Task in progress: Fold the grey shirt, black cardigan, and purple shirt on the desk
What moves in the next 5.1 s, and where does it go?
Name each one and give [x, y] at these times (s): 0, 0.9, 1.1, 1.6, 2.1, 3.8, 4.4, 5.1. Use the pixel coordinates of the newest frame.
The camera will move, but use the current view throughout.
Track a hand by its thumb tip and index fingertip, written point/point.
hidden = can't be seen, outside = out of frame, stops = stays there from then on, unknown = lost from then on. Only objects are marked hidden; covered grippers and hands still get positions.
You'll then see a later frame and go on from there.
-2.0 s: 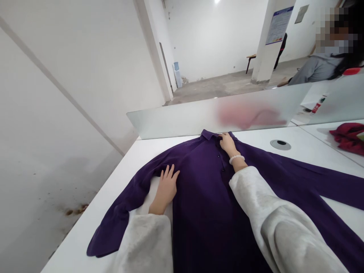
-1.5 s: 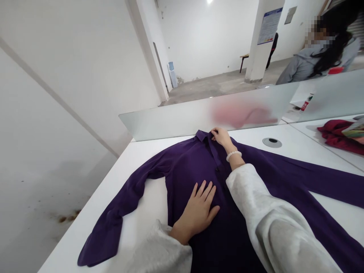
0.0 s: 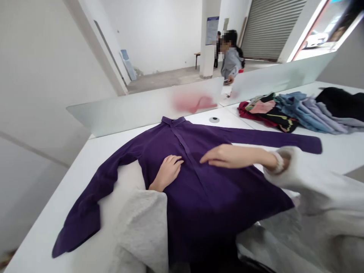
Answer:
purple button-up shirt: [193, 173] [195, 176] [191, 174] [189, 170] [193, 166] [191, 160] [189, 159] [186, 156]
left hand: [181, 166]/[184, 161] [186, 146]/[183, 150] [180, 145]/[180, 149] [194, 152]/[192, 143] unknown
right hand: [209, 164]/[199, 166] [233, 232]/[216, 223] [239, 220]/[222, 212] [219, 131]/[214, 129] [224, 123]/[221, 121] [235, 121]/[233, 122] [233, 122]/[232, 124] [227, 115]/[224, 113]

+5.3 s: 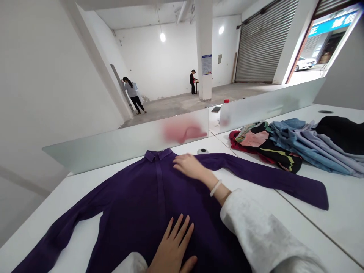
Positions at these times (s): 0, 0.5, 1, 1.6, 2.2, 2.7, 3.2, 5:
purple button-up shirt: [163, 206] [163, 206] [163, 206] [174, 214] [180, 211] outside [159, 244] [176, 224]
left hand: [193, 256]/[197, 224] outside/[202, 236] outside/[212, 257] outside/[212, 266] outside/[207, 254] [154, 207]/[175, 206] [158, 229]/[166, 216] outside/[30, 266]
right hand: [177, 166]/[175, 162] [163, 188]/[162, 175] [167, 179]/[167, 171] [301, 187]/[315, 186] [302, 188]/[318, 184] outside/[168, 244] [203, 174]/[199, 170] [208, 180]/[200, 172]

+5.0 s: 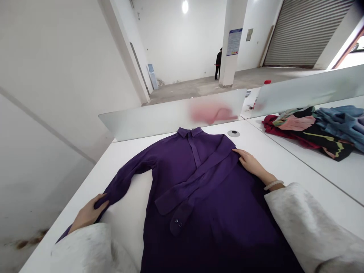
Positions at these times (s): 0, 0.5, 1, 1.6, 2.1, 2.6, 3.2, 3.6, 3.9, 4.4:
purple button-up shirt: [204, 190] [203, 191] [203, 191] [203, 191] [223, 199] [208, 193] [206, 192] [206, 191] [203, 191] [203, 191]
left hand: [105, 199]/[103, 196] [67, 213]/[66, 214] unknown
right hand: [240, 157]/[232, 150] [240, 157]/[232, 150] [240, 157]/[232, 150] [240, 157]/[231, 150] [238, 156]/[230, 149] [233, 159]/[226, 157] [229, 179]/[222, 174] [231, 166]/[224, 162] [238, 163]/[231, 154] [231, 164]/[225, 164]

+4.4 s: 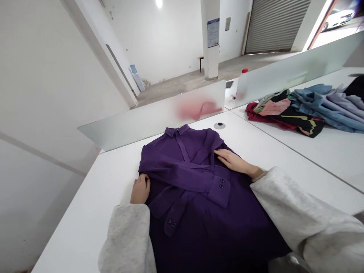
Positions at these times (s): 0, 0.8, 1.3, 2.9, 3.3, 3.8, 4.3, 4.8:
purple button-up shirt: [192, 188] [194, 186] [192, 188] [193, 181] [192, 179] [192, 177] [192, 177] [191, 172]
left hand: [148, 180]/[149, 179] [172, 192]/[162, 199] [166, 191]/[157, 199] [205, 133]/[203, 136] [200, 131]/[201, 136] [205, 131]/[201, 138] [198, 126]/[199, 133] [205, 124]/[201, 130]
right hand: [218, 157]/[213, 158] [216, 149]/[210, 147] [217, 148]/[212, 146] unknown

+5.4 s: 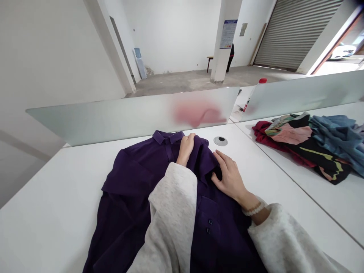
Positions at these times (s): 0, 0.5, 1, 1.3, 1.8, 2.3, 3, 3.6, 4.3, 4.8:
purple button-up shirt: [172, 201] [171, 199] [170, 196] [170, 194] [170, 191] [169, 190] [170, 188] [180, 197] [177, 223] [177, 223]
left hand: [193, 133]/[193, 141] [196, 135]/[195, 139] [201, 137]/[202, 139] [189, 136]/[189, 133] [190, 132]/[188, 129] [196, 153]/[196, 151] [203, 144]/[197, 140] [191, 151]/[191, 149] [134, 241]/[136, 225] [138, 238]/[134, 220]
right hand: [212, 170]/[212, 153] [230, 164]/[219, 154] [231, 167]/[219, 160] [231, 165]/[219, 158] [230, 167]/[220, 161] [226, 167]/[219, 155] [234, 170]/[224, 163] [210, 166]/[207, 154] [208, 179]/[209, 178] [217, 200]/[213, 193]

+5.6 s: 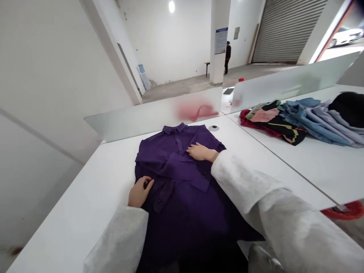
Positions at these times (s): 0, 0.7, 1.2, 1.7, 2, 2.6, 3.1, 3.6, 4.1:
left hand: [151, 180]/[151, 181] [145, 180]/[148, 179] [146, 168]/[147, 168] [141, 166]/[143, 163] [140, 165]/[140, 161] [135, 162]/[133, 158] [150, 167]/[152, 161] [149, 167]/[152, 161] [144, 172]/[146, 167]
right hand: [191, 155]/[187, 153] [184, 153]/[184, 153] [202, 169]/[206, 166] [213, 153]/[205, 152] [213, 158]/[211, 155] [210, 159]/[214, 159] [209, 158]/[211, 158] [209, 157]/[210, 155] [209, 158]/[211, 154]

